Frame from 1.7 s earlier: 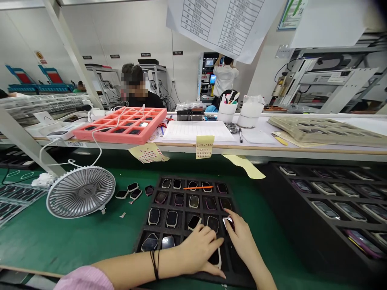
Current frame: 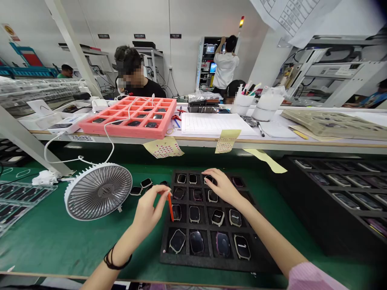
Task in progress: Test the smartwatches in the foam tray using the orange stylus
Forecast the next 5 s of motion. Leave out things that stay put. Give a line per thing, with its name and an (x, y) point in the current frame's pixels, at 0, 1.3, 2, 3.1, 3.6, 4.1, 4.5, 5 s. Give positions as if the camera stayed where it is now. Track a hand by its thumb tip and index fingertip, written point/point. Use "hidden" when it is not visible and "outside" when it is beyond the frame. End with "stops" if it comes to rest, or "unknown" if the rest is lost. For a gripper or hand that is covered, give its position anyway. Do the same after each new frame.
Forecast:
orange stylus: (171, 207) (167, 192) (174, 194) (157, 197) (149, 204) (178, 199) stops
white smartwatch: (181, 178) (177, 180) (180, 188) (178, 190) (177, 181) (181, 180) stops
left hand: (166, 192)/(169, 192) (164, 195)/(167, 201) (171, 197)/(175, 207) (163, 197)/(161, 208) (150, 205)/(152, 210) (183, 206)/(185, 199) (188, 232)/(193, 213) (176, 256)/(195, 240)
right hand: (206, 179)/(201, 176) (175, 177)/(173, 175) (172, 175)/(176, 183) (171, 178)/(174, 179) (176, 178)/(174, 176) (206, 187)/(201, 179) (209, 191)/(204, 179) (213, 191)/(208, 180)

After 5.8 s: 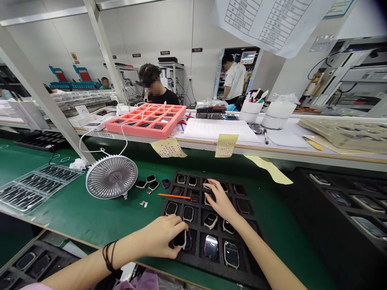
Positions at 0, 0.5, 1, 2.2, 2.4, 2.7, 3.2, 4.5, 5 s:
large white smartwatch: (180, 238) (188, 248) (187, 242) (207, 256) (211, 258) (212, 253) (191, 231) (192, 222) (194, 222)
purple smartwatch: (188, 241) (190, 244) (192, 247) hidden hidden hidden (196, 225) (183, 224) (185, 220)
purple smartwatch: (211, 246) (211, 246) (211, 246) hidden hidden hidden (199, 224) (180, 224) (181, 220)
small SIM card: (142, 202) (142, 202) (142, 202) (142, 202) (142, 202) (142, 202) (142, 202) (149, 202) (175, 211)
left hand: (176, 248)/(184, 235) (184, 254)/(196, 241) (185, 250)/(199, 242) (207, 255)/(225, 247) (208, 255)/(227, 246) (207, 261)/(218, 247) (188, 237)/(195, 219) (146, 204)/(151, 204) (172, 209)/(173, 212)
right hand: (207, 194)/(202, 186) (207, 193)/(203, 187) (207, 194)/(202, 188) (207, 195)/(202, 191) (207, 195)/(201, 192) (216, 204)/(208, 196) (196, 225)/(196, 213) (182, 214)/(180, 206) (187, 214)/(186, 202)

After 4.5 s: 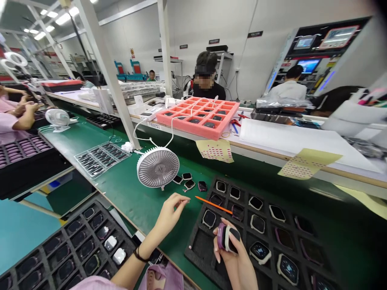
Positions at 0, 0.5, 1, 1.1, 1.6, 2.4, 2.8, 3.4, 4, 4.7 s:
large white smartwatch: (233, 238) (243, 243) (244, 248) (245, 248) (247, 253) (238, 250) (241, 237) (235, 235) (230, 243) (228, 245)
purple smartwatch: (225, 238) (234, 239) (234, 240) (234, 240) (236, 242) (228, 244) (233, 235) (228, 235) (224, 245) (220, 251)
purple smartwatch: (220, 236) (227, 235) (227, 236) (226, 234) (227, 238) (222, 240) (226, 231) (222, 234) (217, 245) hidden
small SIM card: (188, 200) (226, 225) (228, 226) (227, 227) hidden hidden hidden hidden hidden hidden
small SIM card: (182, 200) (182, 200) (182, 200) (182, 200) (182, 200) (182, 200) (182, 201) (181, 202) (219, 245) hidden
left hand: (186, 201)/(190, 202) (223, 223)/(223, 226) (225, 225)/(226, 229) (224, 223)/(224, 226) (232, 229)/(228, 232) (225, 227)/(227, 229) (183, 201)/(185, 197) (183, 201)/(182, 203) (213, 242)/(222, 248) (219, 253)/(222, 250)
right hand: (229, 230)/(224, 217) (242, 237)/(238, 219) (240, 240)/(238, 224) (242, 242)/(239, 224) (245, 246)/(238, 227) (237, 244)/(228, 226) (242, 229)/(235, 215) (235, 227)/(226, 217) (229, 232)/(218, 223) (224, 236)/(213, 230)

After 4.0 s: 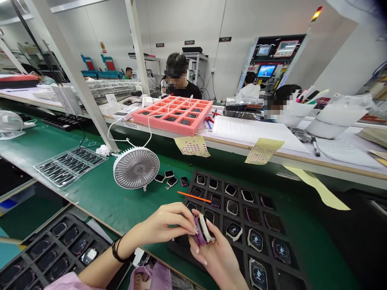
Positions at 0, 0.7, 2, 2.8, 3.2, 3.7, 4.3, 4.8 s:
large white smartwatch: (206, 229) (204, 232) (201, 230) (226, 235) (223, 232) (223, 227) (237, 221) (221, 203)
purple smartwatch: (201, 232) (198, 239) (194, 232) (220, 221) (219, 219) (222, 213) (237, 208) (224, 200)
purple smartwatch: (197, 234) hidden (190, 232) (215, 216) (214, 214) (217, 209) hidden hidden
left hand: (191, 231)/(198, 235) (196, 240)/(199, 237) (167, 187)/(167, 192) (213, 221)/(212, 234) (213, 221)/(211, 232) (217, 225)/(223, 213) (225, 248)/(230, 205) (216, 207)/(226, 194)
right hand: (205, 219)/(196, 213) (201, 224)/(192, 221) (199, 223)/(194, 208) (228, 230)/(233, 206) (224, 227)/(230, 205) (224, 221)/(228, 203) (235, 213)/(240, 196) (218, 200)/(223, 181)

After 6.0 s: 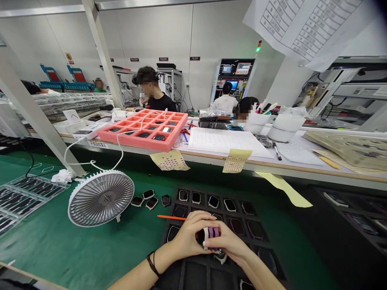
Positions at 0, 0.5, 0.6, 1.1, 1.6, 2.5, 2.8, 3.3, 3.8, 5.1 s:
orange stylus: (174, 217) (174, 217) (174, 217) (174, 217) (164, 223) (187, 201) (189, 199) (190, 196) (195, 200) (197, 252)
large white smartwatch: (204, 237) (202, 236) (202, 235) (209, 224) (215, 220) (204, 208) (204, 206) (206, 205) (206, 206) (202, 277)
purple smartwatch: (211, 233) (209, 232) (209, 231) (214, 225) (219, 218) (208, 206) (208, 205) (209, 204) (209, 205) (210, 261)
purple smartwatch: (216, 232) (215, 232) (214, 231) (219, 226) (225, 220) (212, 207) (213, 207) (213, 206) (214, 207) (217, 264)
left hand: (219, 257)/(219, 226) (218, 254)/(218, 226) (217, 254)/(218, 226) (204, 230)/(204, 215) (191, 219)/(190, 216) (186, 198)/(186, 201) (186, 198)/(187, 201) (186, 195)/(187, 198) (194, 198)/(195, 199) (196, 271)/(206, 244)
right hand: (203, 245)/(200, 232) (201, 243)/(198, 232) (201, 241)/(199, 231) (207, 225)/(204, 215) (212, 218)/(210, 208) (201, 201)/(202, 199) (201, 202)/(202, 199) (202, 203)/(201, 199) (201, 204)/(202, 200) (200, 276)/(193, 250)

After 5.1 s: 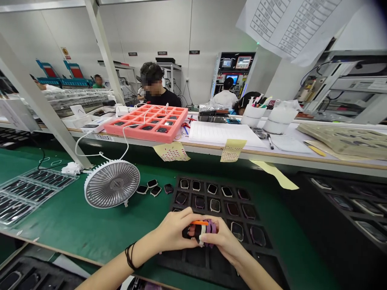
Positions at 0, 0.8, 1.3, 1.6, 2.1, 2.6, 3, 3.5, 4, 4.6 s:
orange stylus: (197, 223) (198, 233) (185, 233) (172, 233) (193, 248) (174, 223) (173, 221) (169, 210) (189, 202) (195, 208)
white smartwatch: (197, 185) (197, 185) (197, 185) (197, 185) (197, 185) (197, 185) (191, 187) (194, 188) (198, 197) (198, 205)
large white smartwatch: (201, 234) (200, 241) (185, 242) (174, 240) (173, 245) (172, 253) stops
purple smartwatch: (208, 230) (207, 241) (198, 250) (198, 255) stops
purple smartwatch: (213, 230) (236, 236) (214, 249) (216, 247) (217, 254) (220, 258) stops
left hand: (196, 239)/(204, 219) (192, 247)/(202, 226) (185, 260)/(187, 233) (172, 255)/(178, 230) (197, 265)/(193, 251) (177, 227)/(172, 229) (176, 225)/(171, 231) (170, 210)/(170, 200) (187, 202)/(190, 215) (194, 209)/(199, 220)
right hand: (199, 239)/(193, 222) (224, 224)/(213, 218) (207, 245)/(200, 229) (211, 244)/(204, 230) (217, 242)/(210, 226) (201, 185)/(199, 173) (191, 187)/(189, 183) (193, 184)/(191, 184) (195, 188)/(195, 193) (194, 193)/(196, 199)

